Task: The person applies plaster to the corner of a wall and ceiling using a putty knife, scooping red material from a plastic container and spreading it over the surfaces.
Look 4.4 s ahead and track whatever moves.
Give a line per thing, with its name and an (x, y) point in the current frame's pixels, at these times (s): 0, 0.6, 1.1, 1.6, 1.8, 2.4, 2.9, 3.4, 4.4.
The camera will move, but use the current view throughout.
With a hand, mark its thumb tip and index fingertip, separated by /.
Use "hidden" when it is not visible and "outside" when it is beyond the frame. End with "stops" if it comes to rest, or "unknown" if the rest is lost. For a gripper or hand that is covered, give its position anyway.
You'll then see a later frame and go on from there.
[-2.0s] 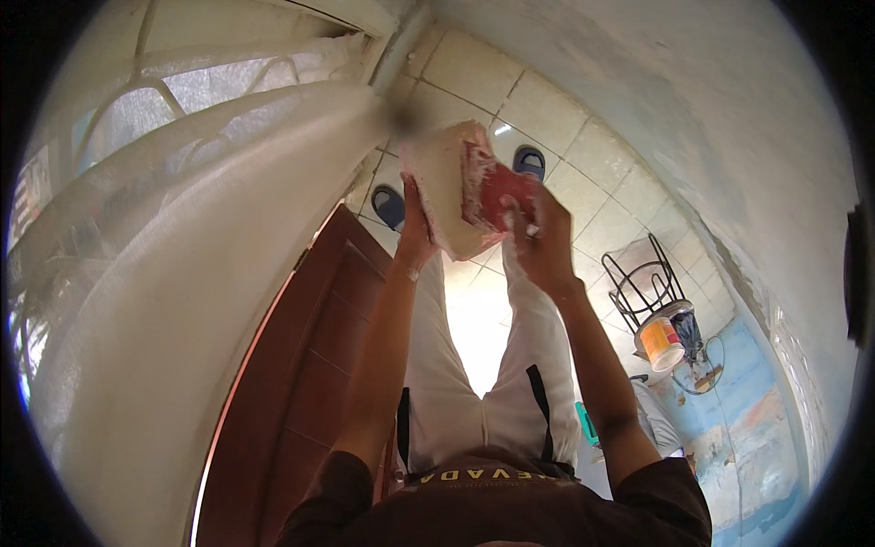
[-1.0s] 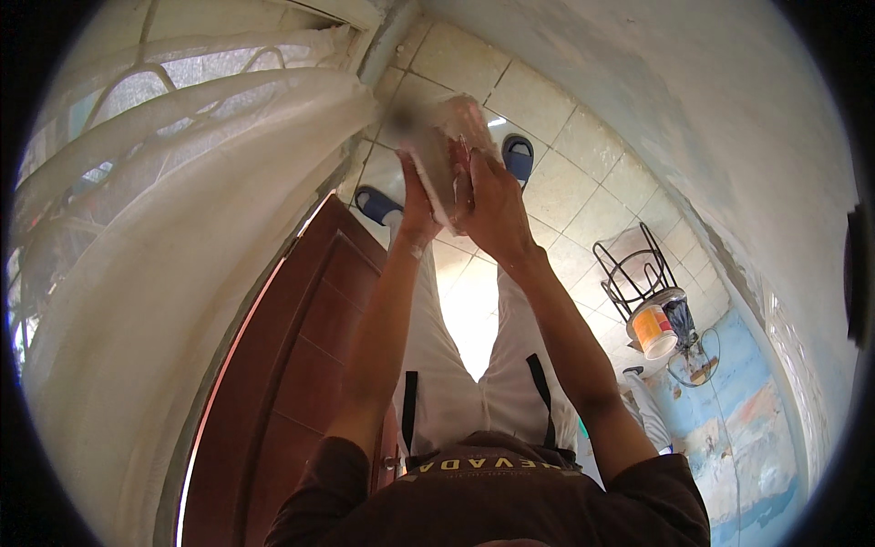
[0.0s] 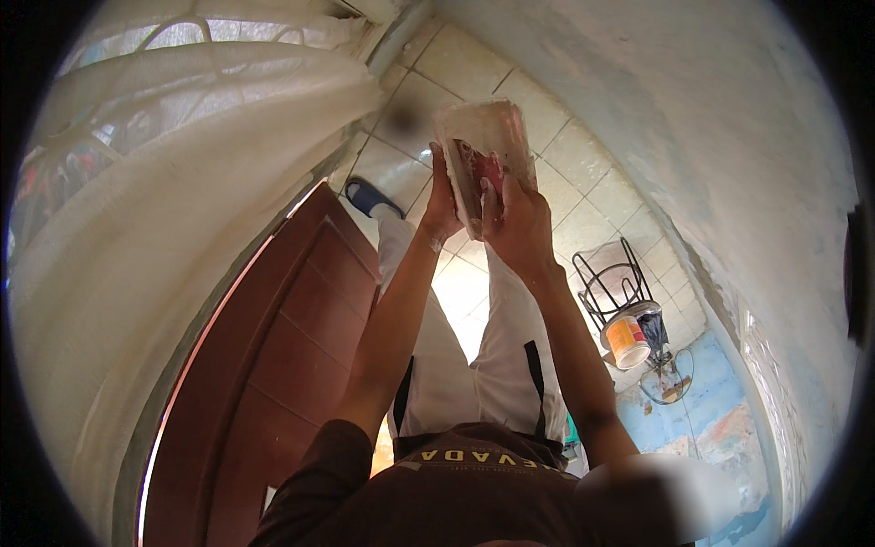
rectangular plastic plaster tub: (485, 159) (418, 159) (389, 199) (379, 212) (395, 212) (385, 211) (382, 219) (382, 222) (391, 224)
red putty knife: (480, 171) (498, 148) (505, 4) (475, 41) (520, 26) (491, 42) outside (496, 19) (590, 69)
left hand: (427, 145)/(482, 136) (370, 154)/(411, 140) (342, 187)/(376, 178) (335, 204)/(368, 193) (354, 197)/(388, 190) (346, 198)/(393, 186) (345, 210)/(378, 197) (345, 213)/(377, 201) (353, 216)/(384, 204)
right hand: (498, 184)/(500, 170) (509, 165)/(516, 142) (472, 0)/(476, 3) (450, 42)/(456, 32) (502, 34)/(506, 19) (499, 36)/(495, 32) (462, 2)/outside (492, 35)/(505, 25) (594, 85)/(584, 62)

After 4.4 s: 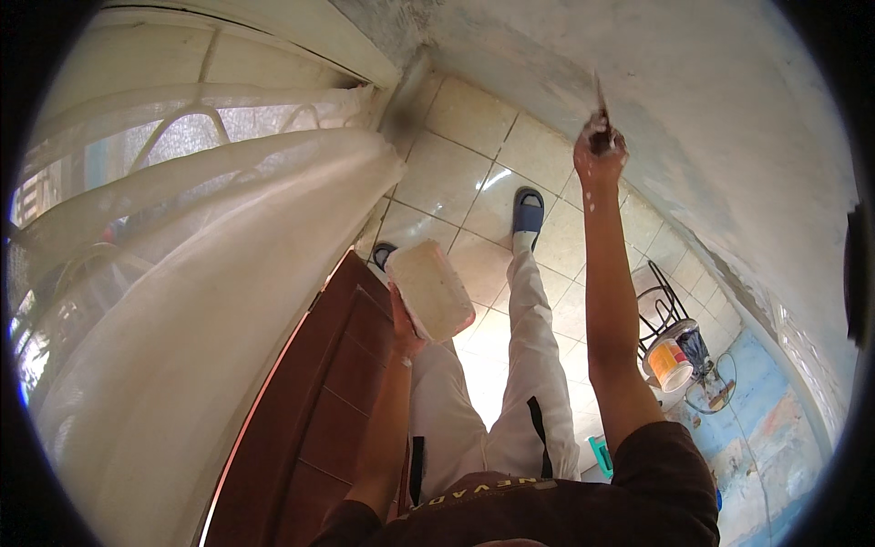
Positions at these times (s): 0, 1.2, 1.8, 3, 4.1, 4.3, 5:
rectangular plastic plaster tub: (429, 291) (431, 284) (448, 277) (434, 280) stops
red putty knife: (602, 107) (554, 104) (551, 119) (560, 136) (551, 120) (568, 92) (567, 105)
left hand: (391, 286)/(420, 271) (394, 278)/(423, 262) (411, 270)/(436, 256) (396, 276)/(424, 262) stops
right hand: (608, 122)/(594, 101) (557, 106)/(547, 98) (545, 120)/(541, 111) (572, 138)/(566, 132) (548, 120)/(548, 119) (575, 107)/(582, 115) (570, 122)/(572, 121)

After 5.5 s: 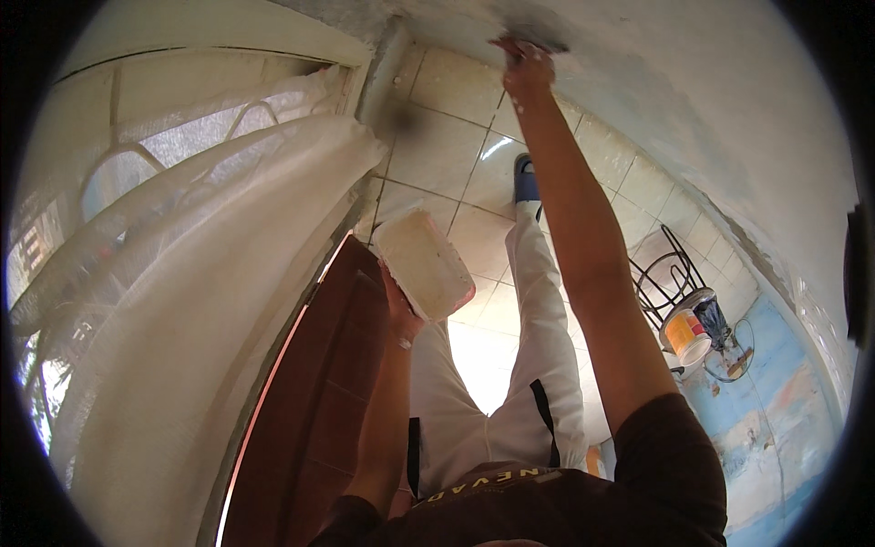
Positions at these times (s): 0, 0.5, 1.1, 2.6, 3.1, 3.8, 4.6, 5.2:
red putty knife: (525, 46) (535, 79) (544, 56) (516, 73) (587, 41) (538, 28) (500, 26) (469, 69)
right hand: (509, 54)/(507, 40) (513, 79)/(515, 62) (497, 58)/(492, 51) (535, 74)/(520, 68) (597, 49)/(584, 35) (552, 41)/(541, 30) (496, 38)/(500, 30) (479, 69)/(476, 65)

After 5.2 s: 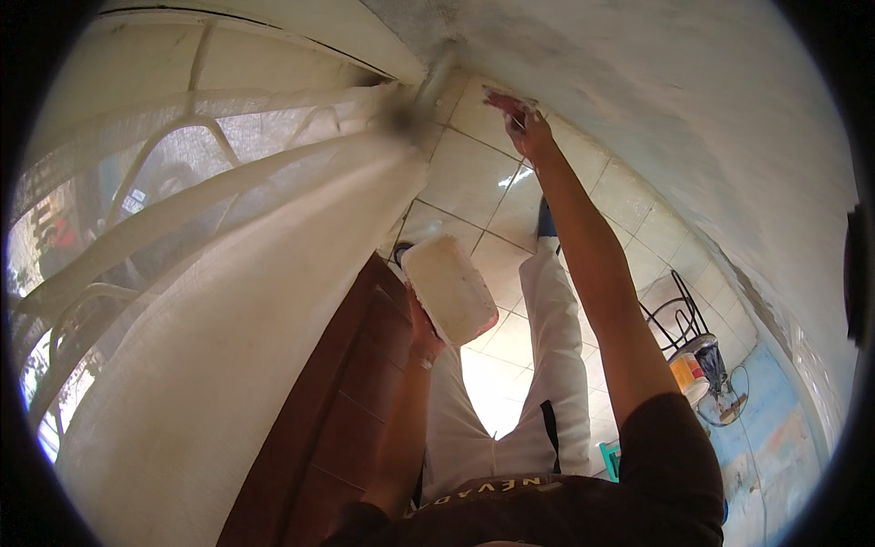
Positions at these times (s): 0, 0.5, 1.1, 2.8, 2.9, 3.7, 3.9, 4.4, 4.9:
red putty knife: (509, 104) (615, 56) (483, 64) (519, 70) (518, 72) (551, 94) (485, 80) (553, 99) (523, 36)
right hand: (518, 104)/(515, 100) (598, 72)/(590, 49) (481, 68)/(479, 61) (510, 81)/(508, 78) (514, 84)/(512, 80) (556, 105)/(554, 98) (491, 89)/(485, 86) (562, 111)/(557, 100) (550, 55)/(535, 45)

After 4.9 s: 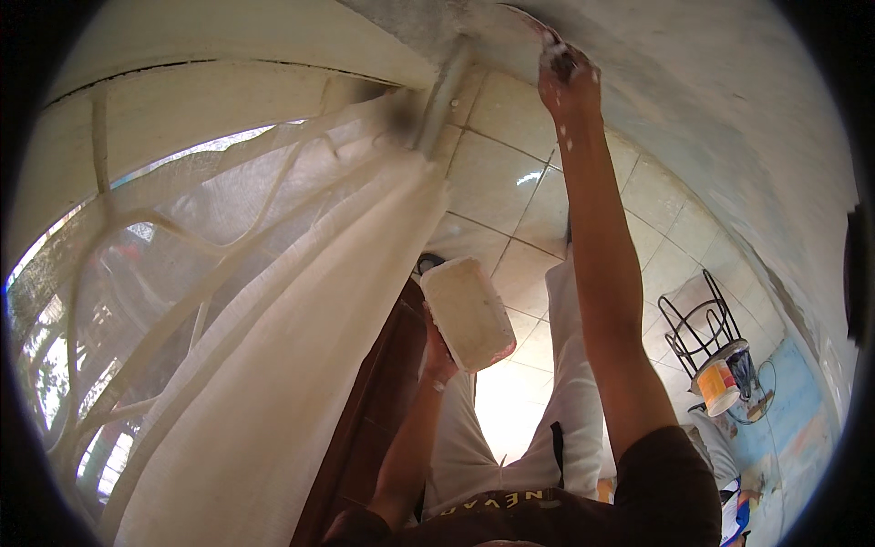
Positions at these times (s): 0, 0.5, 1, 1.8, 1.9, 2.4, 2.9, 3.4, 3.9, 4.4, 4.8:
red putty knife: (540, 29) (501, 83) (555, 38) (482, 59) (496, 51) (517, 30) (553, 29) (485, 70) (476, 47) (468, 36) (518, 41)
right hand: (571, 49)/(554, 38) (516, 74)/(502, 67) (551, 53)/(549, 36) (482, 63)/(485, 55) (481, 59)/(483, 46) (492, 53)/(492, 40) (564, 54)/(556, 44) (497, 65)/(488, 68) (469, 63)/(474, 69) (462, 61)/(476, 61) (515, 66)/(517, 65)

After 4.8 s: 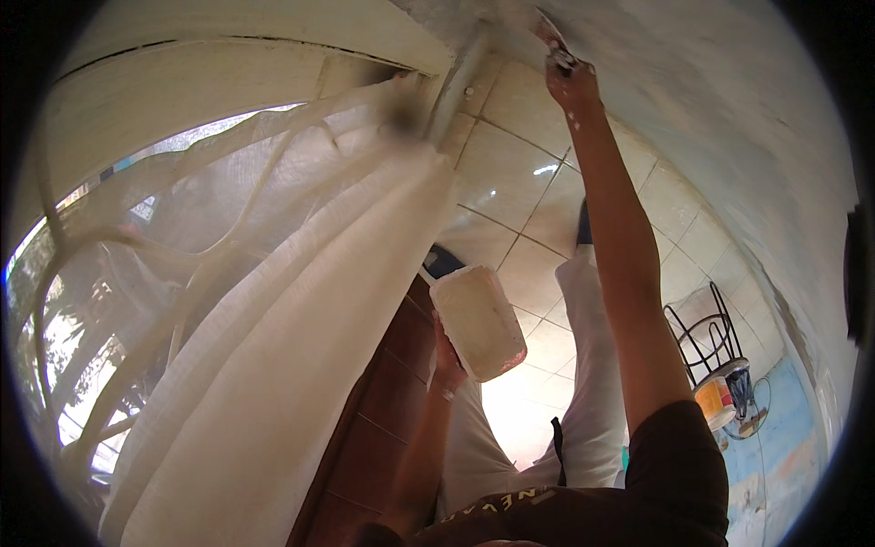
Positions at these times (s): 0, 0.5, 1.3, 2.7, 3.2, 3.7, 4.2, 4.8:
rectangular plastic plaster tub: (477, 323) (486, 322) (484, 316) (535, 273) (497, 283) (462, 319) (468, 314) (475, 323)
red putty knife: (552, 37) (538, 50) (549, 40) (638, 322) (606, 261) (539, 66) (569, 81) (570, 73)
left hand: (435, 316)/(464, 301) (444, 311)/(478, 298) (440, 309)/(471, 294) (476, 264)/(528, 236) (442, 270)/(490, 250) (415, 309)/(454, 287) (417, 304)/(459, 288) (427, 307)/(475, 292)
right hand: (548, 61)/(549, 61) (534, 53)/(539, 52) (542, 54)/(544, 46) (649, 343)/(669, 307) (646, 267)/(609, 246) (560, 62)/(549, 52) (578, 75)/(558, 61) (592, 69)/(574, 54)

